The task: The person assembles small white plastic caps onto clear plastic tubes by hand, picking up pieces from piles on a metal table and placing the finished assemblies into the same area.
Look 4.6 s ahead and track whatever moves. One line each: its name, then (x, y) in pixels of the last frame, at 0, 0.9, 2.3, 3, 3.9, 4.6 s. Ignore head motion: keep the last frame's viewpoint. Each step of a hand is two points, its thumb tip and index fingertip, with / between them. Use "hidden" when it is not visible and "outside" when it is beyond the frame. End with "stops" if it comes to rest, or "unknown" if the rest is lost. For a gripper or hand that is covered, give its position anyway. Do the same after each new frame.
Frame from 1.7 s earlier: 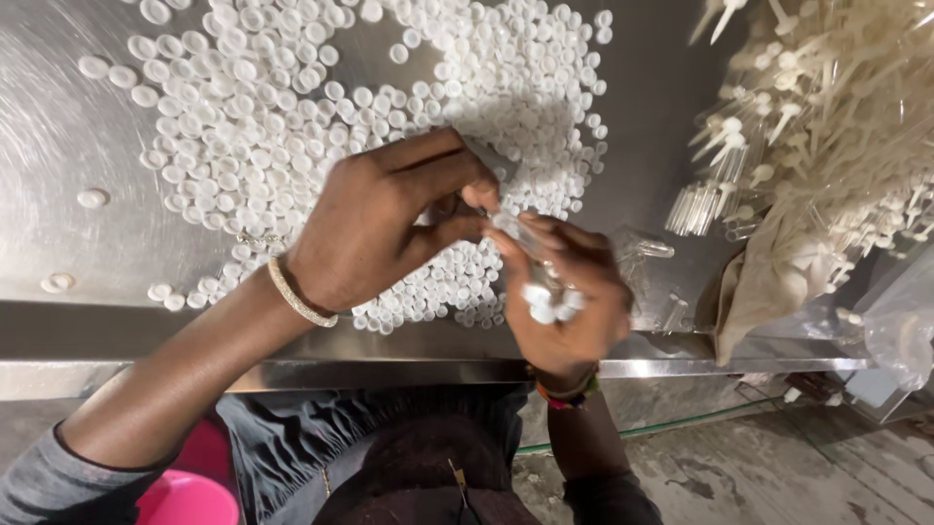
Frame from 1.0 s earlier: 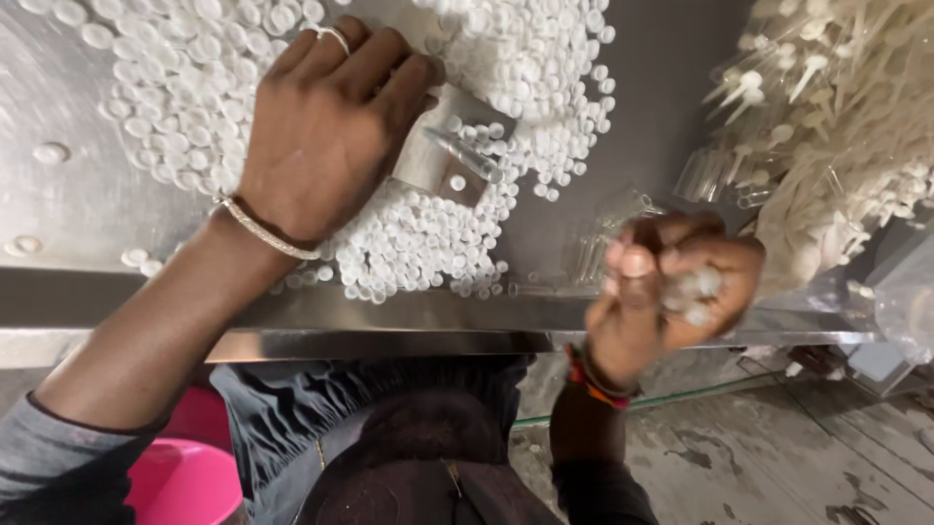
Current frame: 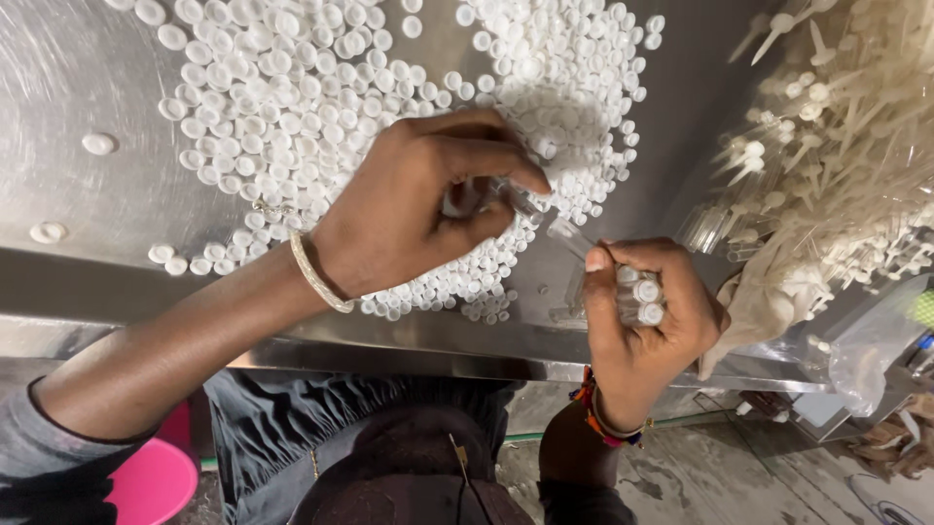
bunch of capped clear tubes: (639, 295) (683, 190) (761, 268) (634, 311) (699, 288) (574, 267)
clear plastic tube: hidden hidden hidden hidden (659, 232) (537, 203)
left hand: (503, 207)/(535, 191) (521, 198)/(552, 186) (499, 115)/(492, 109) (545, 227)/(553, 213) (489, 124)/(482, 115) (516, 208)/(523, 181)
right hand: (596, 249)/(607, 260) (661, 160)/(666, 157) (768, 270)/(786, 249) (593, 257)/(644, 257) (680, 261)/(705, 248) (536, 223)/(563, 210)

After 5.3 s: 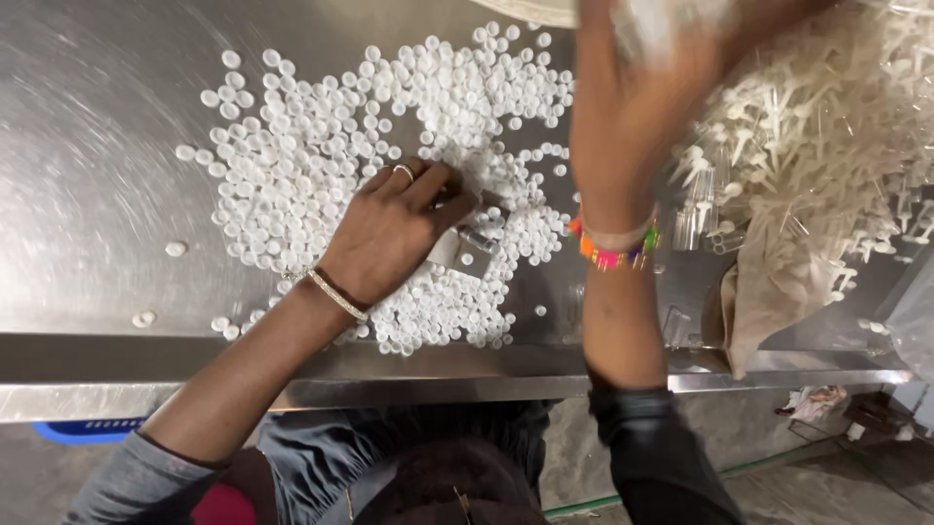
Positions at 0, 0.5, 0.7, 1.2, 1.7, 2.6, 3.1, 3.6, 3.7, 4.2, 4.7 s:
left hand: (440, 221)/(468, 204) (407, 203)/(441, 184) (429, 195)/(426, 175) (454, 204)/(451, 200) (484, 251)/(489, 238) (468, 240)/(475, 219) (423, 250)/(429, 223) (405, 267)/(409, 231) (405, 270)/(409, 233) (407, 279)/(407, 235) (372, 267)/(359, 212)
right hand: (639, 45)/(700, 2) (649, 264)/(709, 255) (665, 267)/(705, 250) (560, 196)/(560, 170) (521, 264)/(546, 259) (434, 265)/(455, 225) (470, 274)/(488, 246) (478, 268)/(490, 236) (495, 244)/(507, 226) (494, 226)/(506, 209) (487, 238)/(499, 218)

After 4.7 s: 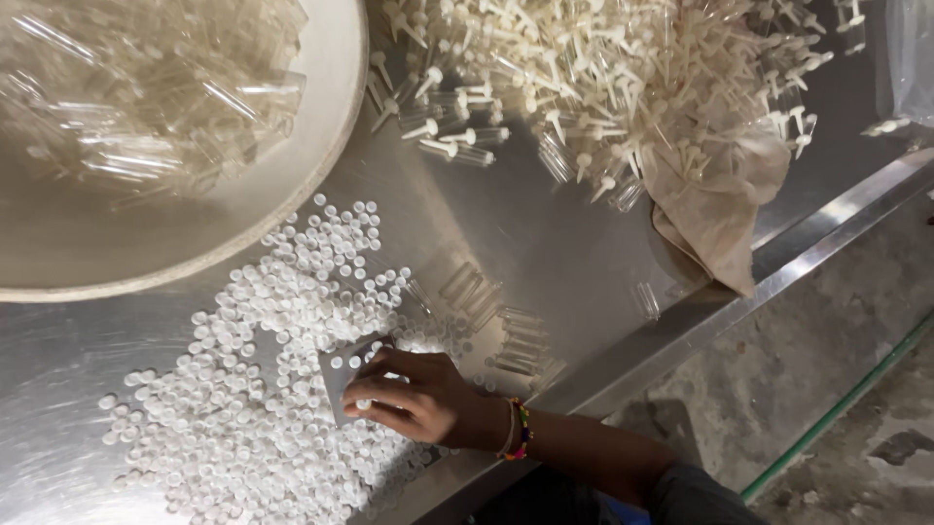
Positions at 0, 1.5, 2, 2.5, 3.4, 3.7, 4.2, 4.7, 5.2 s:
bunch of capped clear tubes: hidden hidden hidden hidden (450, 295) (410, 331) (388, 387) (447, 363) (442, 319)
left hand: (348, 457)/(312, 423) (317, 394)/(307, 374) (342, 390)/(339, 370) (321, 391)/(308, 368) (303, 365)/(304, 357) (325, 400)/(323, 389) (317, 385)/(295, 359) (279, 361)/(273, 358) (335, 390)/(327, 376)
right hand: (353, 421)/(346, 402) (341, 361)/(327, 335) (376, 356)/(402, 368) (347, 370)/(372, 366) (435, 287)/(416, 273) (388, 334)/(381, 328) (368, 381)/(373, 380) (417, 344)/(419, 329) (416, 333)/(412, 323)

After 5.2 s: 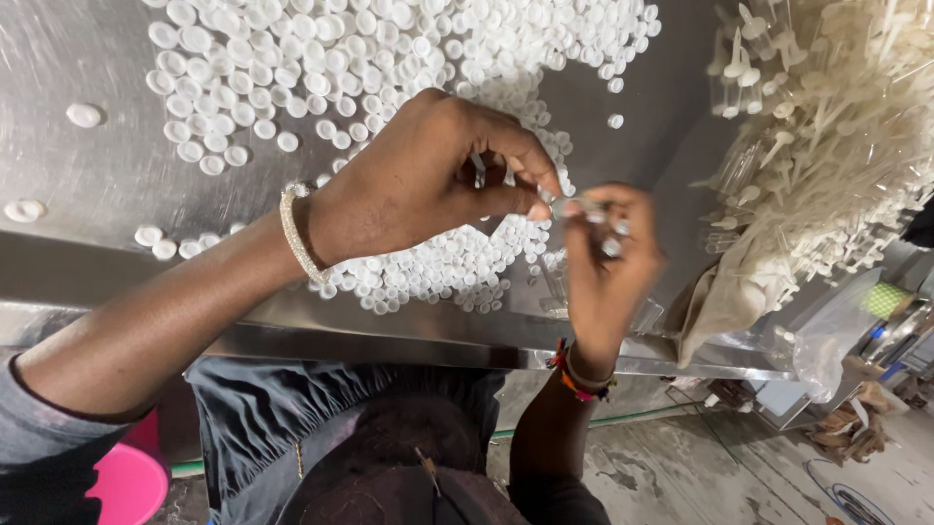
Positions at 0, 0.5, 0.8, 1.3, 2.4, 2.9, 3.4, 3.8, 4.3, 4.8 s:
bunch of capped clear tubes: (610, 233) (541, 242) (526, 236) (654, 250) (552, 267) (557, 241) (646, 283) (603, 266) (607, 248) (599, 266)
left hand: (534, 207)/(547, 189) (499, 182)/(507, 150) (479, 115)/(467, 93) (527, 167)/(541, 152) (487, 142)/(505, 132) (507, 142)/(516, 120) (508, 142)/(510, 128) (494, 177)/(513, 164) (544, 186)/(546, 176) (540, 196)/(540, 160)
right hand: (563, 214)/(573, 204) (522, 221)/(538, 218) (511, 203)/(524, 221) (664, 223)/(666, 209) (510, 203)/(545, 214) (538, 211)/(565, 211) (615, 235)/(640, 247) (595, 240)/(602, 225) (608, 239)/(589, 214) (548, 212)/(588, 204)

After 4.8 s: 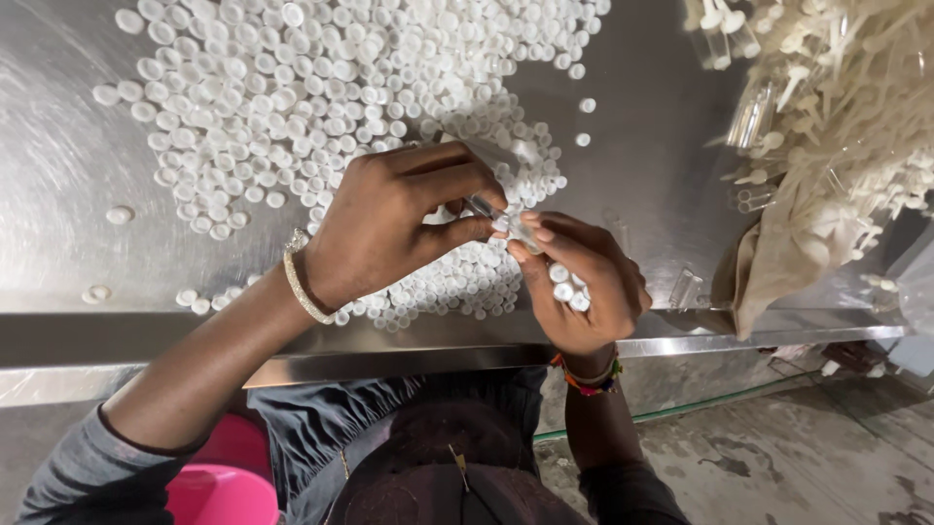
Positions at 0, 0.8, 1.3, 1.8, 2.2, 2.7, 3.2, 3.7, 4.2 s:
bunch of capped clear tubes: (568, 287) (579, 297) (591, 307) (537, 289) (519, 266) (642, 278) (574, 285) (555, 272) hidden
clear plastic tube: hidden hidden (541, 250) (498, 236) hidden hidden hidden hidden hidden
left hand: (498, 236)/(492, 204) (443, 183)/(459, 172) (492, 233)/(508, 212) (471, 217)/(472, 203) (434, 156)/(446, 129) (468, 193)/(470, 180) (473, 232)/(499, 212) (486, 244)/(496, 218) (431, 138)/(441, 112)
right hand: (514, 245)/(542, 235) (526, 255)/(568, 247) (540, 265)/(582, 248) (482, 254)/(511, 245) (464, 249)/(496, 221) (627, 258)/(648, 258) (530, 270)/(539, 232) (516, 261)/(532, 227) (492, 239)/(498, 196)

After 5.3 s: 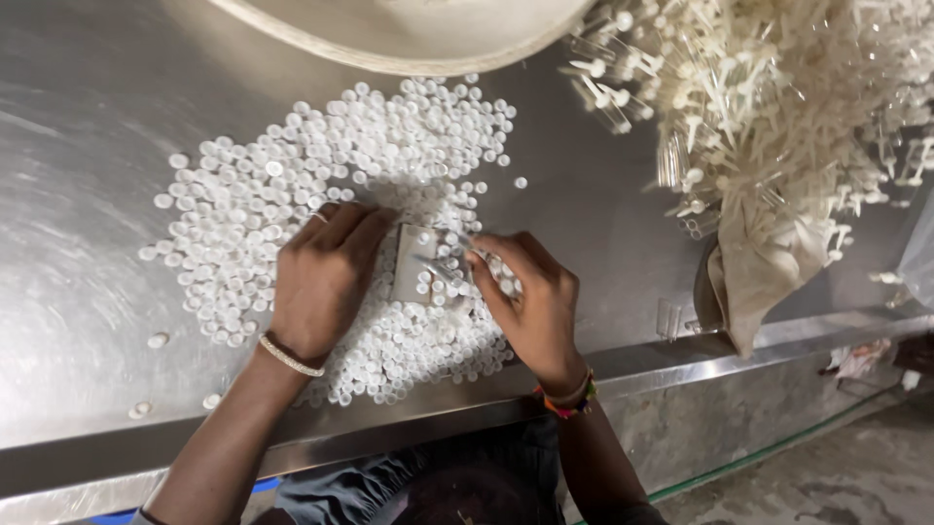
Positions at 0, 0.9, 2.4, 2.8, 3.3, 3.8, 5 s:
bunch of capped clear tubes: (502, 274) (541, 303) (448, 315) (531, 304) (438, 316) (523, 40) hidden
left hand: (377, 234)/(390, 218) (450, 296)/(458, 282) (439, 255)/(447, 246) (445, 283)/(445, 262) (405, 260)/(409, 239) (371, 246)/(396, 223) (436, 264)/(451, 246)
right hand: (477, 260)/(478, 240) (498, 287)/(508, 281) (442, 333)/(426, 321) (494, 291)/(490, 271) (442, 299)/(429, 282) (483, 56)/outside (468, 281)/(468, 245)

